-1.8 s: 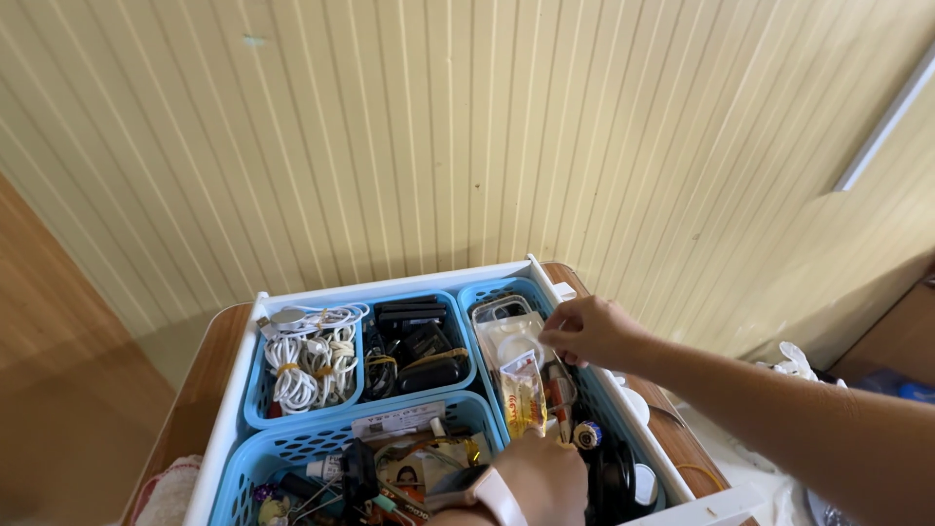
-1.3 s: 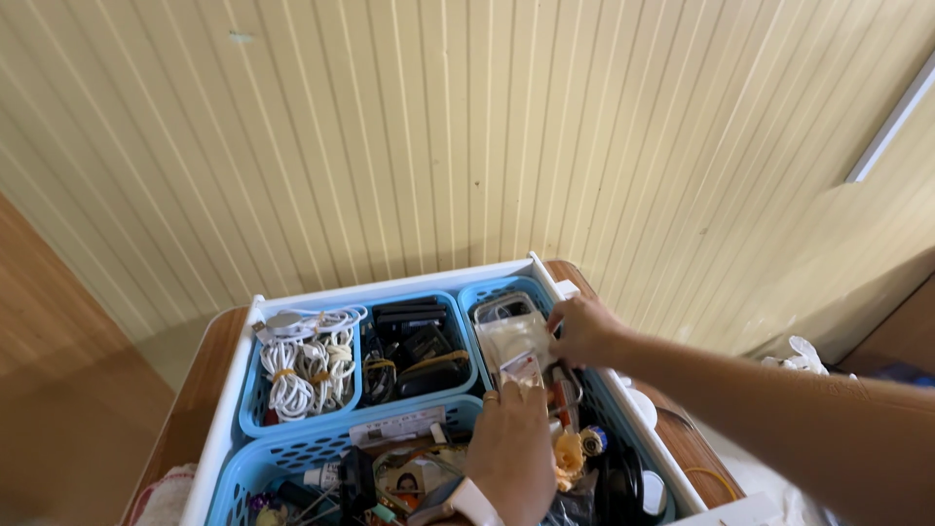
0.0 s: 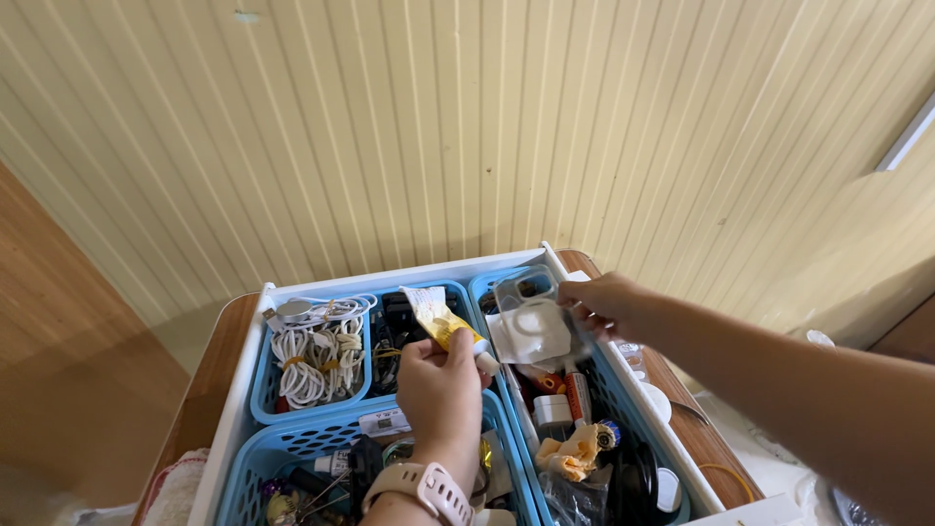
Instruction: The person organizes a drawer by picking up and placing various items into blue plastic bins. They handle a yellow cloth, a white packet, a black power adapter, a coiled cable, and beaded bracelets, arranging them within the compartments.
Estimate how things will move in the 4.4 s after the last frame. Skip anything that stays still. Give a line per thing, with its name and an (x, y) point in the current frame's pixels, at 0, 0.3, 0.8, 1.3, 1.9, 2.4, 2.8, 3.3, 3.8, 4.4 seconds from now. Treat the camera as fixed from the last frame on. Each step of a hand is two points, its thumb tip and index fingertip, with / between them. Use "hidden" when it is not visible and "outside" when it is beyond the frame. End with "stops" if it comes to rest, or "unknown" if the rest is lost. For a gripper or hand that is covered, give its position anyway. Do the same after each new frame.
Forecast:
clear phone case with white ring: (538, 319) (593, 266) (548, 380) (552, 370) (613, 306) (538, 319) (544, 301) (546, 337) (570, 210) (435, 293)
yellow and white squeeze tube: (446, 324) (421, 324) (428, 319) (430, 319) (418, 325) (418, 326) (410, 329) (447, 321) (549, 359) (538, 355)
white square packet: (529, 332) (529, 332) (529, 332) (541, 350) (626, 289) (526, 299) (520, 303) (502, 293) stops
left hand: (463, 328)/(455, 344) (433, 324)/(427, 339) (440, 321)/(433, 338) (444, 329)/(437, 342) (429, 330)/(422, 348) (432, 341)/(423, 353) (424, 341)/(414, 354) (461, 336)/(453, 346) (550, 349)/(523, 347) (392, 296)/(393, 299)
right hand: (561, 302)/(566, 312) (616, 255)/(615, 273) (553, 305)/(564, 307) (539, 343)/(543, 325) (631, 251)/(618, 265) (535, 260)/(527, 257) (544, 250)/(541, 255) (534, 272)/(529, 280) (627, 186)/(611, 197) (446, 261)/(439, 240)

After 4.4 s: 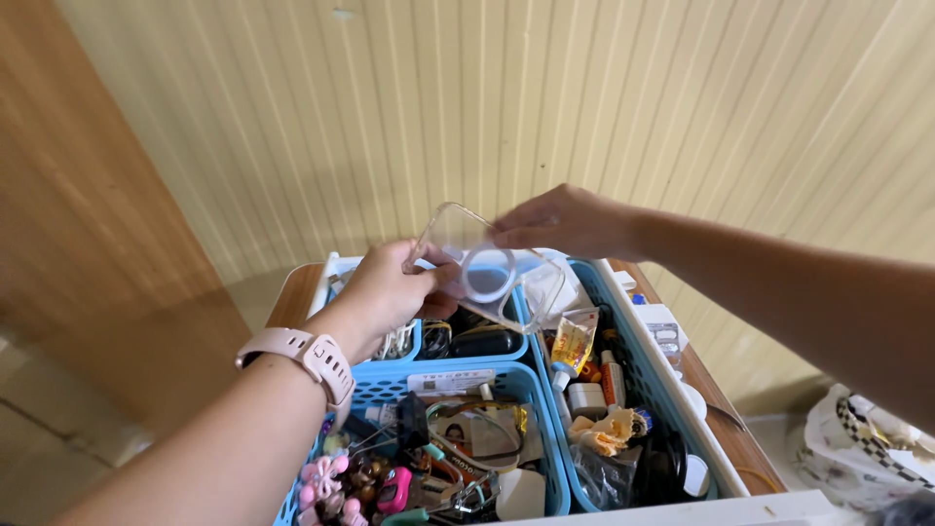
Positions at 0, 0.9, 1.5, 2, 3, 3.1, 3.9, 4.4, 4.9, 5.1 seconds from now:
clear phone case with white ring: (488, 272) (446, 244) (419, 258) (426, 263) (478, 208) (495, 181) (485, 342) (499, 300) (476, 300) (488, 300)
left hand: (452, 269)/(451, 273) (439, 376)/(434, 373) (441, 375)/(441, 363) (442, 382)/(441, 371) (409, 364)/(421, 342) (406, 372)/(420, 357) outside/(385, 515) outside/(360, 495) (386, 472)/(395, 409) (399, 400)/(378, 315)
right hand: (503, 242)/(495, 225) (459, 238)/(459, 233) (439, 256)/(427, 250) (450, 267)/(432, 260) (501, 203)/(500, 188) (518, 181)/(523, 168) (488, 310)/(488, 300) (546, 341)/(513, 307) (502, 385)/(484, 302) (500, 393)/(484, 311)

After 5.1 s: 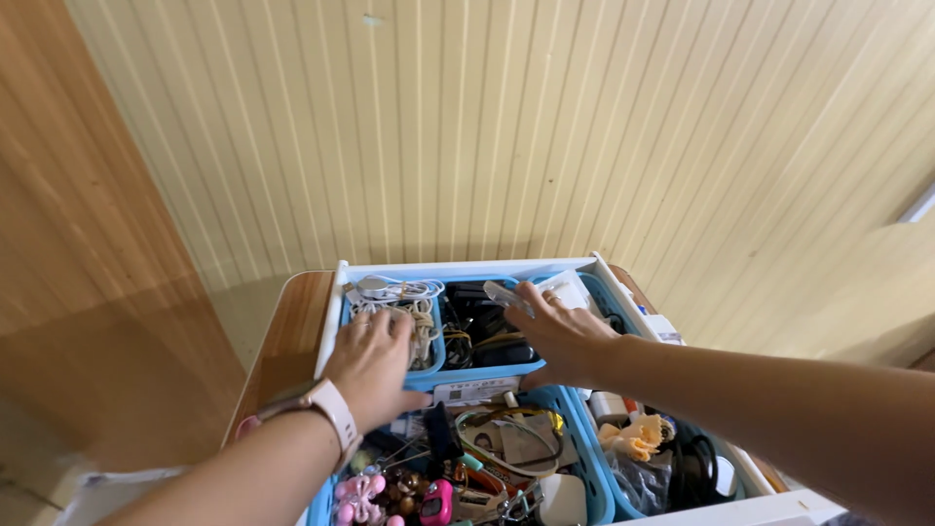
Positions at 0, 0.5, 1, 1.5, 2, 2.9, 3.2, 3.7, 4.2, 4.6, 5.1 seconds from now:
clear phone case with white ring: (510, 300) (510, 301) (485, 427) (488, 447) (465, 507) outside outside outside outside (475, 521) outside
left hand: (430, 400)/(405, 314) (421, 391)/(400, 308) outside outside/(353, 514) outside/(346, 517) outside/(354, 519) (356, 519)/(351, 509) (361, 509)/(357, 492) (386, 498)/(380, 490) outside/(433, 520) outside
right hand: (529, 390)/(509, 310) (543, 326)/(519, 304) (494, 408)/(479, 406) (509, 422)/(455, 337) (496, 493)/(436, 454) outside outside outside/(447, 521) outside (570, 506)/(568, 514) outside/(581, 522)

